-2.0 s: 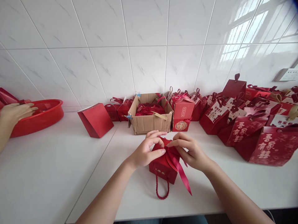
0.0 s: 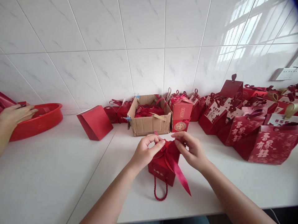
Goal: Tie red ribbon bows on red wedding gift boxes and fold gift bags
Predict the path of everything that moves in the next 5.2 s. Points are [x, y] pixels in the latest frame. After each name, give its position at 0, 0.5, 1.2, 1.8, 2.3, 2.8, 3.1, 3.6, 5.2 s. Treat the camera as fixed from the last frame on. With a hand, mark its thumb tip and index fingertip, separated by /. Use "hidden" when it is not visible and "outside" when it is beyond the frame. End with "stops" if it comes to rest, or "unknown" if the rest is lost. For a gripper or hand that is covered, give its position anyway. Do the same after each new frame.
red gift box with ribbon bow: [164, 164] [164, 164] [164, 165] [165, 167] [163, 165] [210, 127] [199, 122] [194, 122] [194, 122]
dark red flower-tipped strap: [156, 134] [156, 135] [155, 134] [156, 136] [159, 140] [162, 144] [163, 145] [162, 144] [171, 144]
left hand: [164, 141]/[158, 150] [168, 145]/[155, 153] [167, 143]/[156, 153] [170, 152]/[153, 153] [163, 138]/[159, 148] [151, 130]/[154, 136] [150, 129]/[153, 135] [154, 134]/[154, 139] [149, 139]/[154, 139]
right hand: [177, 142]/[172, 139] [176, 141]/[173, 140] [176, 138]/[176, 140] [176, 137]/[181, 138] [175, 176]/[176, 147] [206, 131]/[221, 120] [191, 127]/[205, 117] [189, 102]/[200, 87] unknown

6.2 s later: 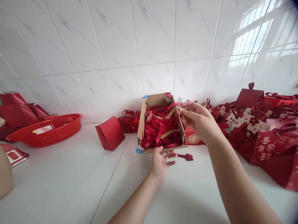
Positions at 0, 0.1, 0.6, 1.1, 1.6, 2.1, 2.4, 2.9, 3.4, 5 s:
cardboard box of ribbons: [161, 124] [161, 124] [167, 126] stops
gold strap: [173, 111] [179, 110] [186, 102] [181, 122] [182, 128] [187, 136] [197, 136] [185, 130] [177, 122] hidden
plain red triangular gift bag: [110, 133] [110, 133] [110, 133] [110, 133] [110, 133] [110, 133] [110, 133] [110, 133] [110, 133] [163, 127]
left hand: [162, 147]/[169, 148] [162, 143]/[169, 146] [163, 109]/[172, 124] [169, 114]/[164, 129] [184, 133]/[181, 134] [197, 150]/[183, 134] [184, 127]/[190, 123] [178, 122]/[184, 124] [173, 114]/[173, 116] [155, 102]/[146, 92]
right hand: [181, 111]/[181, 107] [183, 111]/[181, 105] [197, 109]/[199, 105] [200, 119]/[196, 121] [188, 132]/[189, 131] [192, 139]/[187, 131] [194, 127]/[194, 126] [187, 123]/[188, 123] [176, 114]/[176, 115] unknown

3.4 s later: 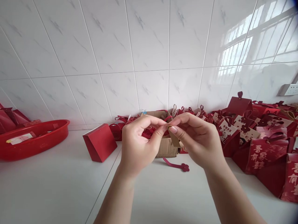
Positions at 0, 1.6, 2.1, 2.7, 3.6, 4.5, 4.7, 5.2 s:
gold strap: [173, 136] hidden [173, 139] [185, 138] [178, 121] [149, 153] [150, 147] [155, 151]
plain red triangular gift bag: [100, 142] [158, 136] [165, 138] [177, 140] [193, 131] [173, 152] [172, 151] [178, 148]
left hand: [169, 127]/[169, 129] [149, 116]/[139, 105] [157, 120]/[150, 122] [168, 128]/[163, 118] [169, 127]/[167, 134] [156, 143]/[164, 135] [162, 140]/[170, 138] [167, 145]/[175, 142]

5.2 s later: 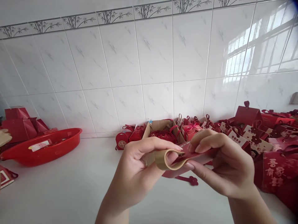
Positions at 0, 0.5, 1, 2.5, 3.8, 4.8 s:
gold strap: [167, 161] [177, 178] [172, 172] [202, 109] [222, 107] [210, 112]
plain red triangular gift bag: [186, 159] [181, 149] [182, 142] [197, 141] [219, 128] [214, 133]
left hand: [177, 155]/[184, 153] [181, 171]/[185, 163] [175, 154]/[183, 160] [171, 138]/[155, 116] [160, 136]/[149, 115] [135, 126]/[131, 117]
right hand: [187, 162]/[200, 157] [190, 163]/[207, 164] [188, 162]/[205, 168] [208, 122]/[219, 125] [228, 127]/[223, 126] [230, 129]/[233, 115]

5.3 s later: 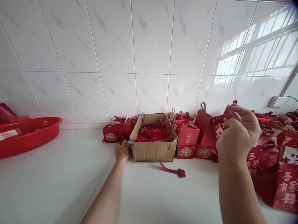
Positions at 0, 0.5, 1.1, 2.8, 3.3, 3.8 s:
red gift box with open rounded flaps: [126, 131] [126, 131] [116, 163] [169, 208] stops
red gift box with gold emblem: [111, 133] [111, 133] [111, 133] [113, 134] [118, 126] [118, 126]
left hand: [129, 143]/[125, 141] [128, 144]/[124, 142] [124, 153]/[113, 158] [114, 135]/[114, 132] [120, 133]/[125, 134] [118, 136]/[117, 136]
right hand: [227, 124]/[228, 110] [236, 126]/[237, 114] [258, 131]/[270, 114] unknown

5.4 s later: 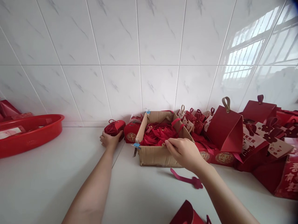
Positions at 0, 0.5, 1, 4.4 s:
cardboard box of ribbons: [162, 141] [168, 143] [186, 156] [186, 156]
red gift box with open rounded flaps: [187, 215] [187, 215] [187, 215] outside
red gift box with gold emblem: [115, 129] [113, 143] [129, 149] [138, 160]
left hand: [123, 130]/[105, 130] [124, 143]/[102, 147] [130, 152]/[122, 143] unknown
right hand: [167, 141]/[176, 152] [178, 137]/[178, 146] outside/[270, 181] outside

